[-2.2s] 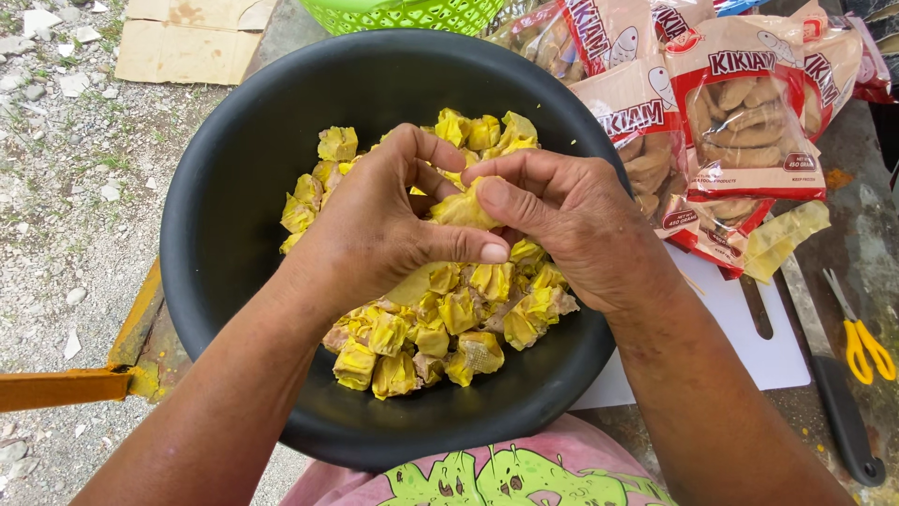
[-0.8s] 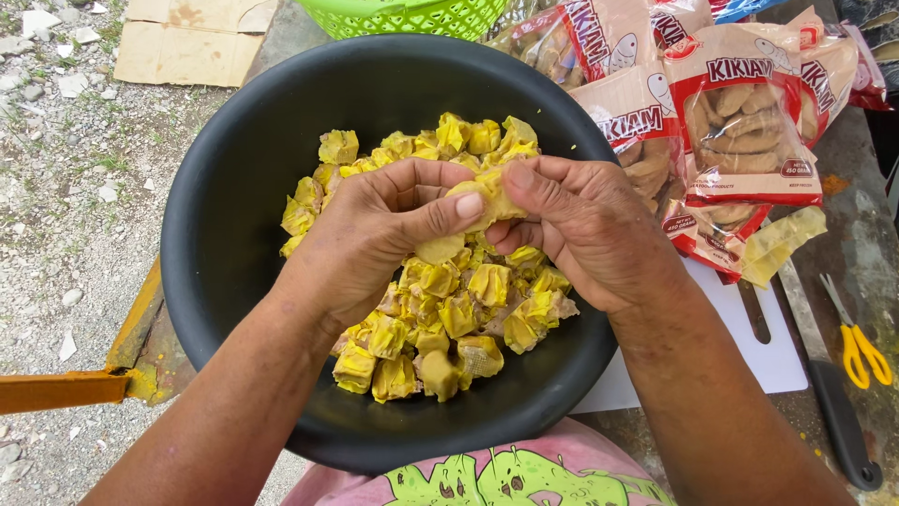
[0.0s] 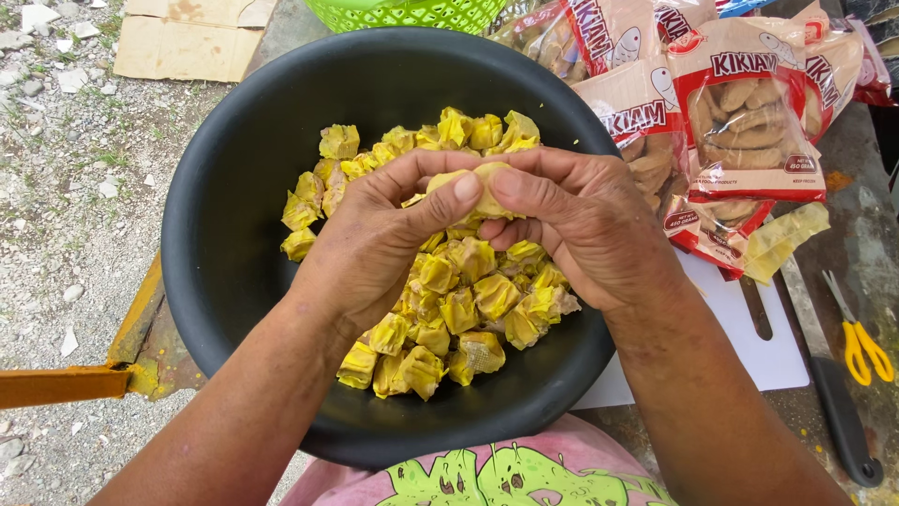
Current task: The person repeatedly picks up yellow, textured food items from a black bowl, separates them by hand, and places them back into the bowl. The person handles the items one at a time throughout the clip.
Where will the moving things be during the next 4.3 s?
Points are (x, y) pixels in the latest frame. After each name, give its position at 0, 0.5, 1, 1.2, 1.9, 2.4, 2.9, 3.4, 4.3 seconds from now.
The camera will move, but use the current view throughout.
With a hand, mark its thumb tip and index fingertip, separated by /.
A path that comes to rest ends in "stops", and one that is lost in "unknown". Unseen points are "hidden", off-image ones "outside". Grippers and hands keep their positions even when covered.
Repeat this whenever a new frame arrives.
small clump of yellow dumplings: (471, 194) (384, 172) hidden hidden hidden hidden hidden hidden hidden
large clump of yellow dumplings: hidden (344, 292) (365, 298) (362, 296) (418, 190) (489, 162) (483, 221) (492, 224) (490, 209)
left hand: (466, 181)/(481, 170) (364, 139)/(385, 137) (370, 346)/(380, 275) (354, 354)/(371, 281) (390, 194)/(416, 172) (428, 137)/(431, 132) (446, 162)/(487, 159) (411, 155)/(475, 154) (443, 154)/(493, 162)
right hand: (510, 174)/(481, 171) (543, 164)/(519, 129) (510, 207)/(489, 200) (509, 211)/(489, 207) (524, 175)/(458, 173) (511, 215)/(536, 123) (532, 143)/(493, 171) (563, 129)/(505, 121) (519, 151)/(492, 174)

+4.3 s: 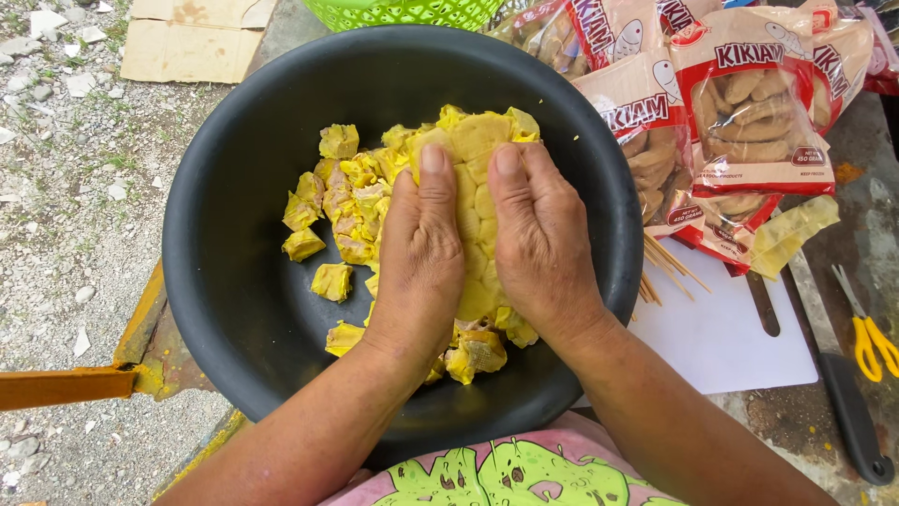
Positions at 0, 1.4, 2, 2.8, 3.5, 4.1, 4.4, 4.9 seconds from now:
large clump of yellow dumplings: (475, 211) (506, 204) (500, 219) (488, 218) (482, 217) (451, 182) (478, 174) (470, 208)
left hand: (431, 156)/(483, 163) (414, 196)/(400, 147) (438, 202)/(464, 146) (460, 232)/(470, 151) (436, 215)/(453, 161) (400, 168)/(403, 139) (404, 196)/(418, 162) (455, 206)/(465, 166)
right hand: (507, 152)/(482, 176) (517, 158)/(472, 161) (534, 210)/(486, 171) (497, 195)/(485, 177) (521, 208)/(497, 183) (525, 177)/(503, 146) (542, 162)/(522, 130) (517, 191)/(496, 168)

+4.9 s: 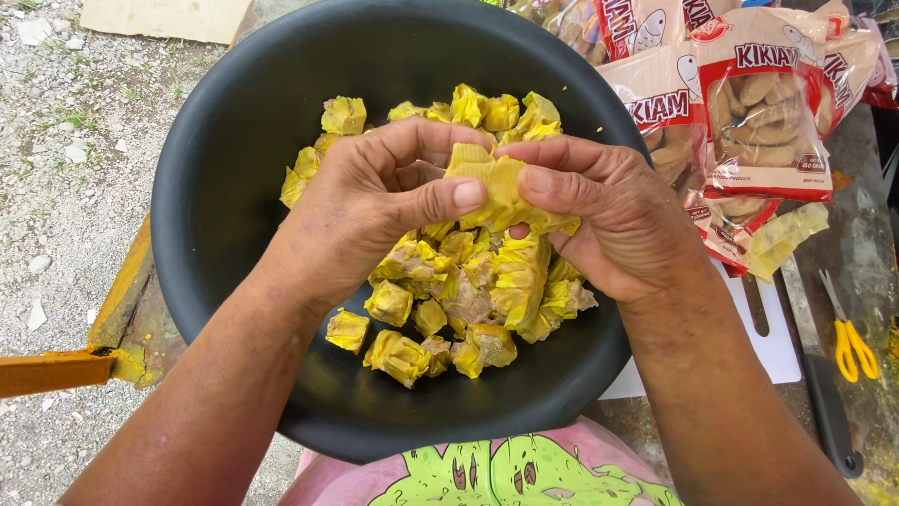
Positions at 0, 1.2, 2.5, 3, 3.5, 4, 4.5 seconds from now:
large clump of yellow dumplings: (506, 194) (482, 184) hidden hidden hidden hidden hidden
short strip of yellow dumplings: (520, 278) (520, 278) (479, 216) (490, 180) hidden hidden hidden
strip of yellow dumplings: hidden hidden hidden hidden (498, 203) (516, 177) (506, 184)
left hand: (479, 191)/(486, 149) (474, 198)/(481, 150) (487, 247)/(487, 194) (444, 153)/(478, 142) (496, 219)/(499, 188) (439, 141)/(491, 144) (484, 198)/(490, 149)
right hand: (538, 179)/(514, 155) (530, 180)/(508, 162) (479, 251)/(494, 219) (512, 227)/(509, 165) (490, 221)/(493, 137) (531, 205)/(519, 145) (509, 214)/(496, 157)

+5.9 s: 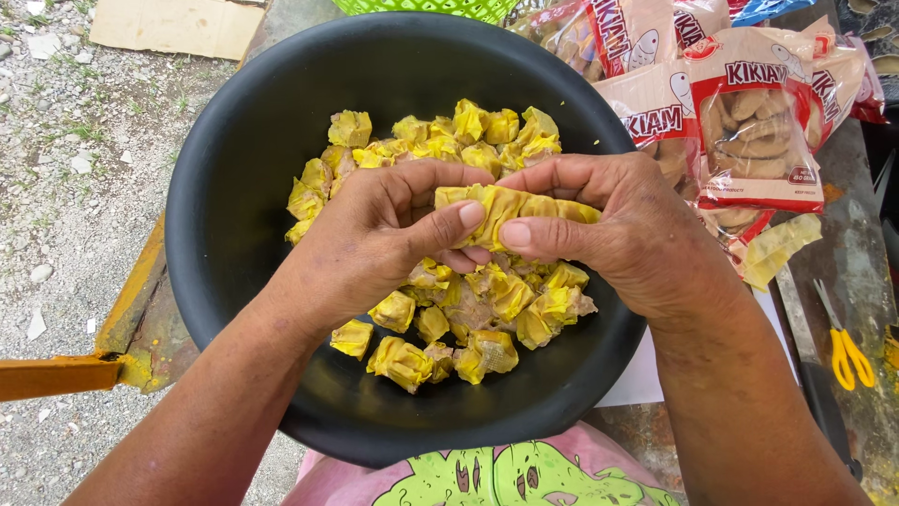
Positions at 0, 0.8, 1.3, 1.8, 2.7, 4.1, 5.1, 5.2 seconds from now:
strip of yellow dumplings: (513, 214) (505, 221) (498, 204) (487, 200) (482, 196) (516, 233) (517, 218) (523, 217)
left hand: (477, 210)/(490, 187) (473, 219)/(497, 197) (473, 235)/(484, 174) (468, 233)/(456, 173) (459, 226)/(443, 168) (455, 233)/(465, 202) (440, 187)/(461, 193) (429, 185)/(457, 185)
right hand: (510, 233)/(496, 203) (508, 234)/(494, 205) (490, 248)/(498, 169) (471, 238)/(489, 169) (478, 226)/(497, 170) (477, 255)/(505, 202) (500, 255)/(517, 180) (505, 248)/(518, 175)

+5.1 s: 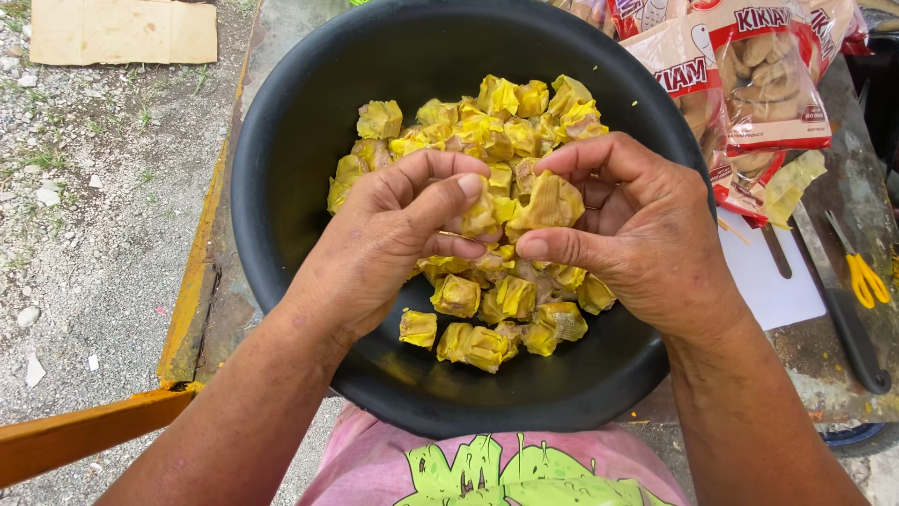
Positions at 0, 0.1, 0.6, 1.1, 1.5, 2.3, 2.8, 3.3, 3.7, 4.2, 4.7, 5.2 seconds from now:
strip of yellow dumplings: (545, 205) (550, 203) (520, 212) hidden hidden hidden hidden hidden hidden hidden hidden hidden
strip of yellow dumplings: hidden hidden (468, 257) (468, 257) (471, 249) (493, 220) (498, 211) (497, 200) (495, 204) (484, 216) (483, 229) (498, 219)
left hand: (466, 181)/(483, 183) (453, 179)/(477, 176) (501, 207)/(514, 202) (416, 217)/(409, 209) (450, 286)/(453, 208) (510, 267)/(495, 201) (502, 261)/(499, 206) (498, 251)/(496, 187) (493, 256)/(491, 198) (475, 267)/(476, 226) (496, 274)/(483, 207) (506, 261)/(496, 217)
right hand: (532, 243)/(542, 166) (535, 236)/(541, 162) (538, 208)/(526, 168) (512, 254)/(514, 243) (487, 269)/(506, 242) (553, 191)/(522, 178) (588, 175)/(536, 168) (594, 158)/(552, 146) (593, 158)/(554, 154) (581, 175)/(539, 172) (590, 164)/(556, 145) (558, 224)/(531, 191)

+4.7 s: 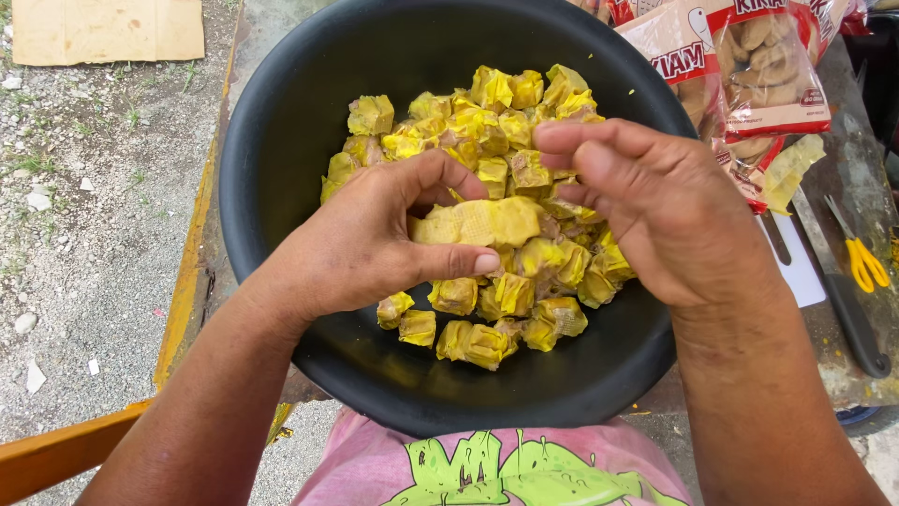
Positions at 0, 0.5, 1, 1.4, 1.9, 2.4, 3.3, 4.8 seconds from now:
strip of yellow dumplings: (478, 224) (488, 216) (450, 192) (492, 225) (486, 204) (483, 202) hidden hidden
left hand: (495, 268)/(482, 199) (505, 255)/(494, 209) (499, 225)/(477, 171) (538, 278)/(492, 206) (516, 219)/(481, 182) (524, 243)/(528, 157) (393, 240)/(384, 233) (393, 138)/(376, 80)
right hand: (592, 152)/(556, 133) (559, 216)/(531, 181) (621, 150)/(576, 142) (539, 209)/(514, 194) (591, 173)/(547, 169) (535, 203)/(506, 188) (586, 200)/(553, 180) (531, 215)/(518, 215)

